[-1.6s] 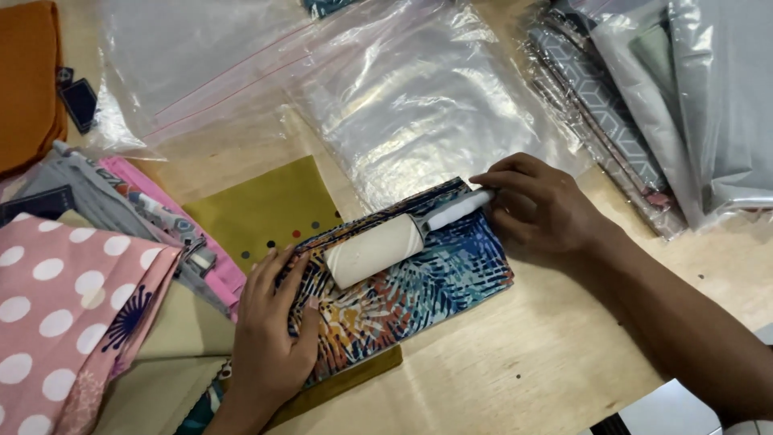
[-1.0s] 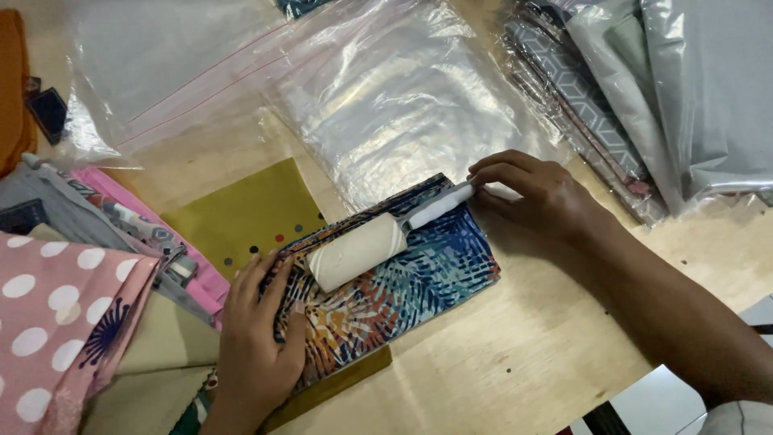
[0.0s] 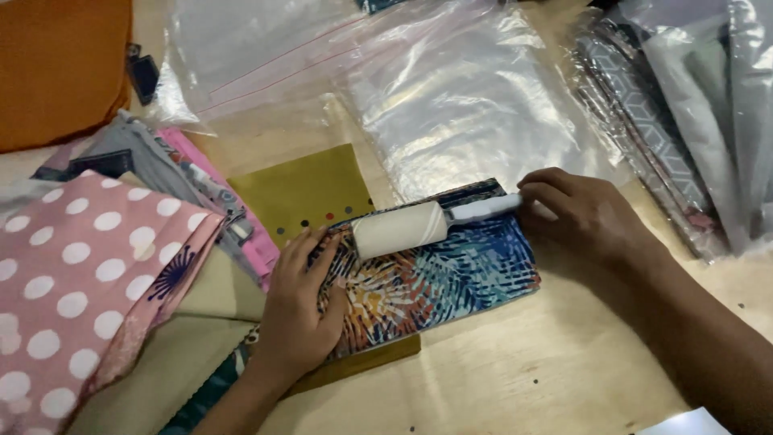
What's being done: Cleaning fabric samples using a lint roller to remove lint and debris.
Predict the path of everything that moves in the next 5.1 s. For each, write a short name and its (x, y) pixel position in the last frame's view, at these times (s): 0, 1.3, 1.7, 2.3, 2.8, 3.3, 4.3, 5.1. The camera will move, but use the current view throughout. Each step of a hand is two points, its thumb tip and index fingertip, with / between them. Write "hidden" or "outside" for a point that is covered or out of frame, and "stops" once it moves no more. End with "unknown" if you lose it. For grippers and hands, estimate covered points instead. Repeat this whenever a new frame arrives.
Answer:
right hand: (506, 215)/(517, 212) (516, 217)/(519, 206) (519, 215)/(520, 205) (519, 215)/(530, 209) (501, 222)/(524, 231) (510, 213)/(533, 223) (519, 209)/(524, 198) (523, 215)/(525, 192)

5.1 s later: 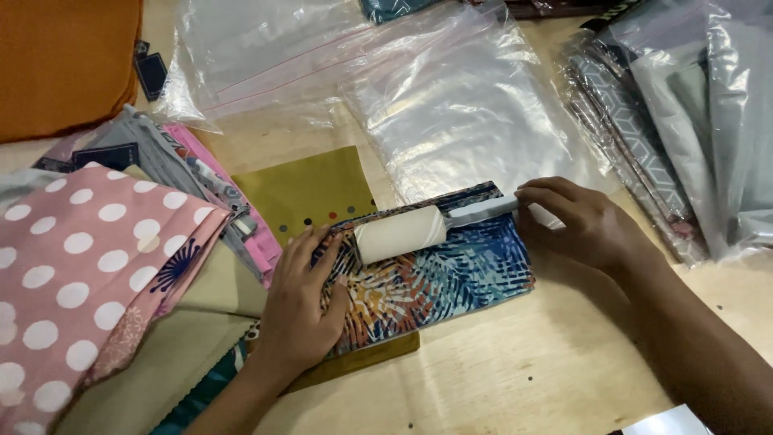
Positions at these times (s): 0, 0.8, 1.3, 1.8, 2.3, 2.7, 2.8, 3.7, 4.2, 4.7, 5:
white lint roller: (422, 228) (422, 234) (427, 234) (467, 246) (467, 232) (465, 242) stops
left hand: (343, 279)/(339, 234) (343, 281)/(337, 234) (353, 295)/(336, 238) (362, 297)/(337, 230) stops
right hand: (518, 216)/(520, 195) (514, 216)/(518, 176) (501, 219)/(484, 201) (515, 217)/(538, 246) (521, 214)/(530, 234) (509, 223)/(520, 232) (510, 220)/(522, 231) (511, 219)/(523, 236) stops

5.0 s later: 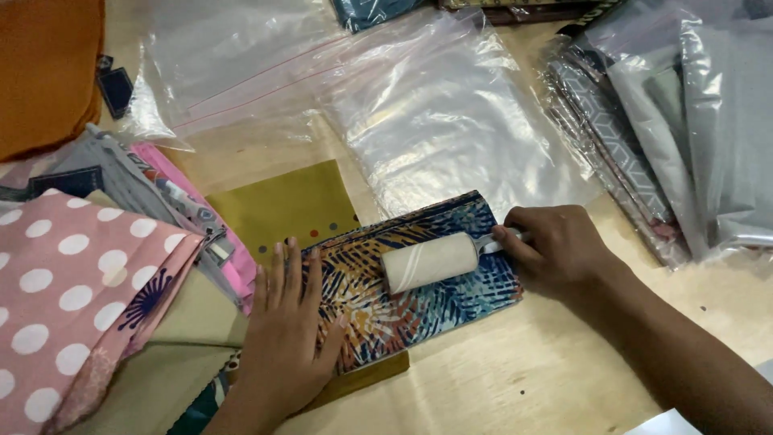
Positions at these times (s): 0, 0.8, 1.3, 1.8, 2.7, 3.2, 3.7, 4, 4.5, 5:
white lint roller: (453, 255) (450, 257) (450, 257) (450, 255) (450, 255) (452, 254) (440, 219) (443, 230) (423, 259) (414, 269)
left hand: (347, 316)/(317, 248) (344, 316)/(315, 250) (342, 316)/(316, 250) (345, 316)/(315, 250) (343, 315)/(312, 250) (335, 327)/(322, 275) (320, 324)/(307, 279) (324, 322)/(298, 276) (326, 321)/(295, 270) (324, 321)/(292, 270)
right hand: (495, 228)/(514, 245) (494, 231)/(511, 245) (494, 230)/(510, 245) (494, 228)/(512, 245) (490, 230)/(506, 245) (487, 253)/(502, 249) (477, 239)/(482, 217) (484, 254)/(484, 226) (481, 280)/(470, 250) (467, 284)/(453, 258)

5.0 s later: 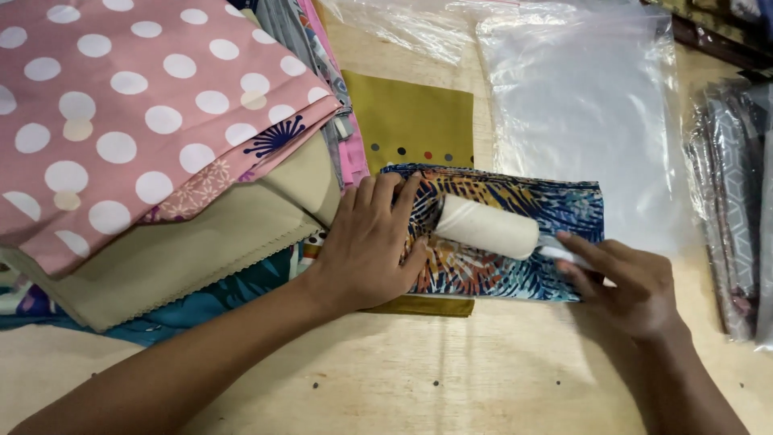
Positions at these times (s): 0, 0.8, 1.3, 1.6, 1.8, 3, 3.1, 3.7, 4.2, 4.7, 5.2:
white lint roller: (511, 234) (607, 154) (657, 135) (663, 147) (663, 147) (663, 147) (663, 147) (663, 147) (663, 147) (654, 141) (506, 302)
folded navy palm-print fabric: (488, 237) (488, 237) (488, 237) (488, 237) (489, 237) (483, 237) (483, 237) (609, 177) (488, 268) stops
left hand: (425, 241)/(415, 180) (427, 240)/(419, 178) (408, 215)/(410, 170) (419, 196)/(408, 172) (414, 179)/(412, 170) (432, 214)/(410, 194) (434, 217)/(407, 208) (490, 177)/(502, 147) (409, 331)/(416, 306) (428, 282)/(453, 212) (428, 293)/(440, 197)
right hand: (559, 269)/(563, 239) (639, 202)/(666, 203) (669, 196)/(703, 181) (590, 229)/(613, 179) (569, 240)/(576, 185) (562, 236)/(558, 191) (561, 233)/(558, 193) outside (551, 366)/(568, 316) (643, 189)/(664, 202) (502, 356)/(520, 337)

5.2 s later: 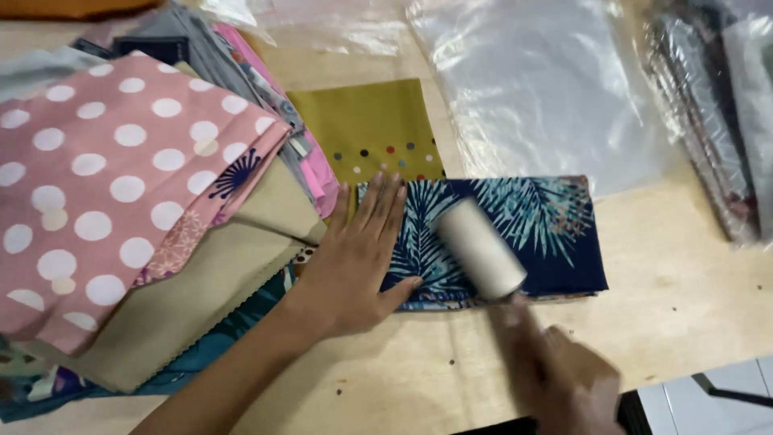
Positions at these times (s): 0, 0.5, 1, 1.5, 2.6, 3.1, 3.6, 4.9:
white lint roller: (494, 269) (528, 256) (622, 218) (578, 249) (562, 272) (556, 281) (556, 254) (594, 249)
left hand: (424, 279)/(407, 188) (427, 275)/(405, 186) (427, 276)/(408, 187) (427, 277)/(409, 188) (439, 279)/(431, 189) (423, 282)/(410, 193) (355, 229)/(359, 221) (446, 297)/(447, 200)
right hand: (508, 320)/(519, 298) (541, 302)/(559, 293) (632, 278)/(645, 257) (593, 315)/(597, 293) (576, 329)/(592, 305) (582, 337)/(593, 310) (565, 325)/(586, 290) (611, 324)/(627, 283)

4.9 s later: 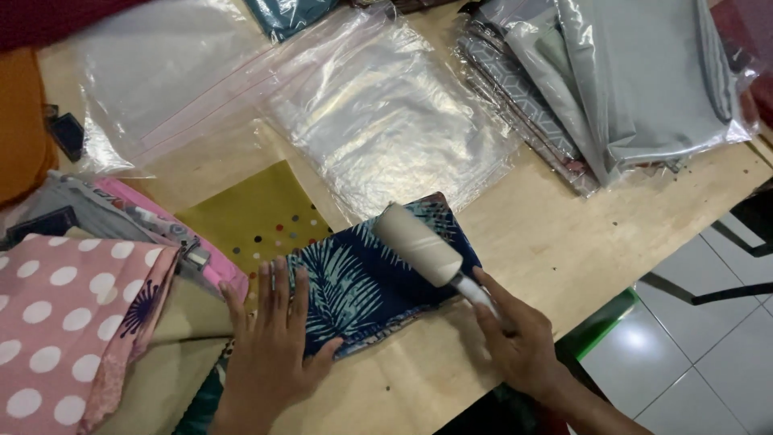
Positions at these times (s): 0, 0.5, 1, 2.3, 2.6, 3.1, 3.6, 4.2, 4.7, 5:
white lint roller: (435, 260) (329, 350) (388, 288) (384, 280) (250, 338) (355, 294) (383, 280) (370, 282) (244, 343) (367, 293)
left hand: (341, 341)/(301, 268) (357, 384)/(386, 386) (407, 335)/(382, 328) (392, 331)/(362, 321) (292, 377)/(254, 391) (370, 350)/(364, 353) (400, 324)/(384, 332) (391, 331)/(375, 338) (288, 392)/(267, 396) (381, 346)/(367, 348)
right hand: (479, 310)/(480, 272) outside/(367, 407) (402, 250)/(382, 207) (406, 250)/(388, 206) unknown

